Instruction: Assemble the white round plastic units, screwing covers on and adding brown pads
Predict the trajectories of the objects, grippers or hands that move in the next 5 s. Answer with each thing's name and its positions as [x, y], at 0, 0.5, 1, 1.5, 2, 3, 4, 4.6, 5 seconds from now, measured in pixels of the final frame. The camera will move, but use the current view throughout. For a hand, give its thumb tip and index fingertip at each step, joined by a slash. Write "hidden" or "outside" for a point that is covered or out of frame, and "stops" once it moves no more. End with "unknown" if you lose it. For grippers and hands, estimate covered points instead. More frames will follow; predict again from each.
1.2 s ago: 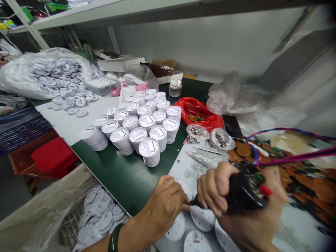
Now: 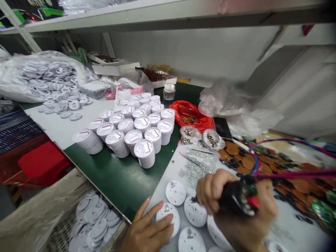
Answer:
black electric screwdriver: [232, 196] [220, 177] [228, 175] [233, 178] [238, 189] [212, 207] [194, 209] [169, 203] [183, 222]
left hand: [167, 233]/[172, 230] [169, 207]/[176, 206] [188, 185]/[189, 187] [191, 190]/[191, 190] [191, 199]/[188, 200] [172, 211]/[169, 220] [163, 228]/[165, 218] [163, 240]/[171, 227] unknown
right hand: [263, 182]/[214, 204] [244, 160]/[210, 178] [260, 156]/[219, 176] [272, 158]/[225, 178] [291, 165]/[232, 191] [249, 178]/[199, 211] [223, 181]/[183, 215] [176, 183]/[154, 210] [199, 202]/[162, 227]

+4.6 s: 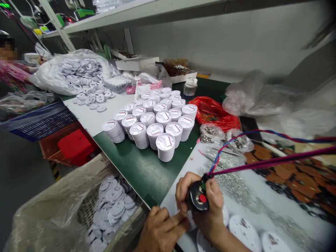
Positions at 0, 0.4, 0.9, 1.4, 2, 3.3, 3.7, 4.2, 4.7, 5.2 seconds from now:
black electric screwdriver: [197, 197] [220, 216] [245, 179] [277, 189] [306, 207] outside outside [251, 177] [259, 177] [309, 203]
right hand: [206, 179]/[180, 201] [243, 200]/[194, 218] [270, 165]/[232, 178] outside/[262, 192] outside/[288, 208] outside outside [278, 159]/[237, 174] [292, 161]/[241, 178] outside/[294, 201]

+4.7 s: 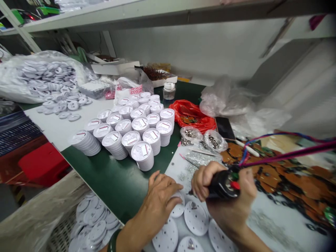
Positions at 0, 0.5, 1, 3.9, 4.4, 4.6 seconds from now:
black electric screwdriver: [220, 185] [259, 211] [261, 221] [294, 241] [290, 213] [261, 200]
left hand: [179, 197]/[185, 190] [190, 207]/[185, 206] [188, 207]/[192, 213] outside [189, 196]/[197, 196] [181, 190]/[192, 190]
right hand: [245, 167]/[206, 187] [317, 185]/[247, 212] [327, 201]/[243, 224] outside/[266, 242] outside/[270, 209] [294, 182]/[245, 199]

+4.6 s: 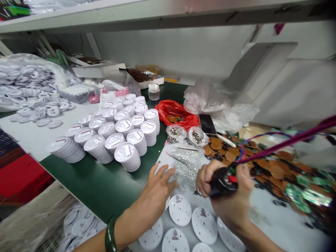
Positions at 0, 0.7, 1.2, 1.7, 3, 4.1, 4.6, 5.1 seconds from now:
black electric screwdriver: [220, 182] [205, 178] [235, 183] [256, 206] outside outside [214, 185] [233, 196]
left hand: [167, 186]/[177, 185] [178, 189]/[187, 191] [194, 196]/[194, 196] [199, 213]/[197, 213] outside outside [186, 221]/[187, 205] [190, 201]/[190, 200]
right hand: [243, 164]/[210, 183] [223, 161]/[198, 179] [269, 161]/[227, 184] [301, 176]/[249, 208] outside outside [231, 167]/[203, 182] [273, 176]/[219, 197]

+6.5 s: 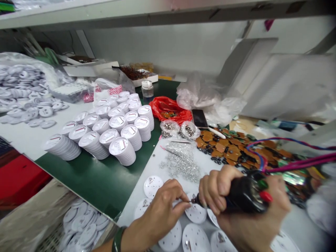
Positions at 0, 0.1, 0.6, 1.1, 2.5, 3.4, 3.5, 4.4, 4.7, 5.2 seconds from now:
black electric screwdriver: [240, 195] [241, 197] [268, 235] outside hidden [307, 202] [312, 205] outside outside [286, 198]
left hand: [189, 204]/[190, 206] [190, 205]/[191, 208] [196, 228]/[199, 233] outside/[197, 251] [196, 245]/[199, 241] [228, 211]/[224, 207] [228, 212]/[223, 210] outside outside outside
right hand: [282, 171]/[230, 199] [283, 173]/[230, 202] [318, 209]/[254, 242] outside unknown

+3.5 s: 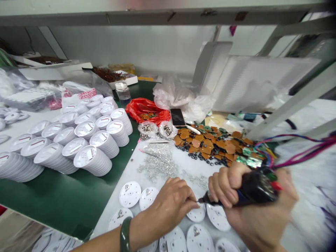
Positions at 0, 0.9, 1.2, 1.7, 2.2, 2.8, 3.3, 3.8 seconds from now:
black electric screwdriver: [248, 188] outside outside [232, 185] [218, 173] [225, 174] [218, 171] [228, 178]
left hand: [200, 206]/[195, 204] outside outside [208, 249]/outside [179, 195]/[184, 193] [179, 180]/[181, 182] [183, 187]/[185, 183] [190, 190]/[191, 188]
right hand: [286, 163]/[241, 191] [290, 231]/outside [268, 251]/outside [262, 167]/[221, 185] [246, 155]/[208, 173] [255, 156]/[217, 173] [238, 154]/[208, 170] [261, 159]/[219, 177]

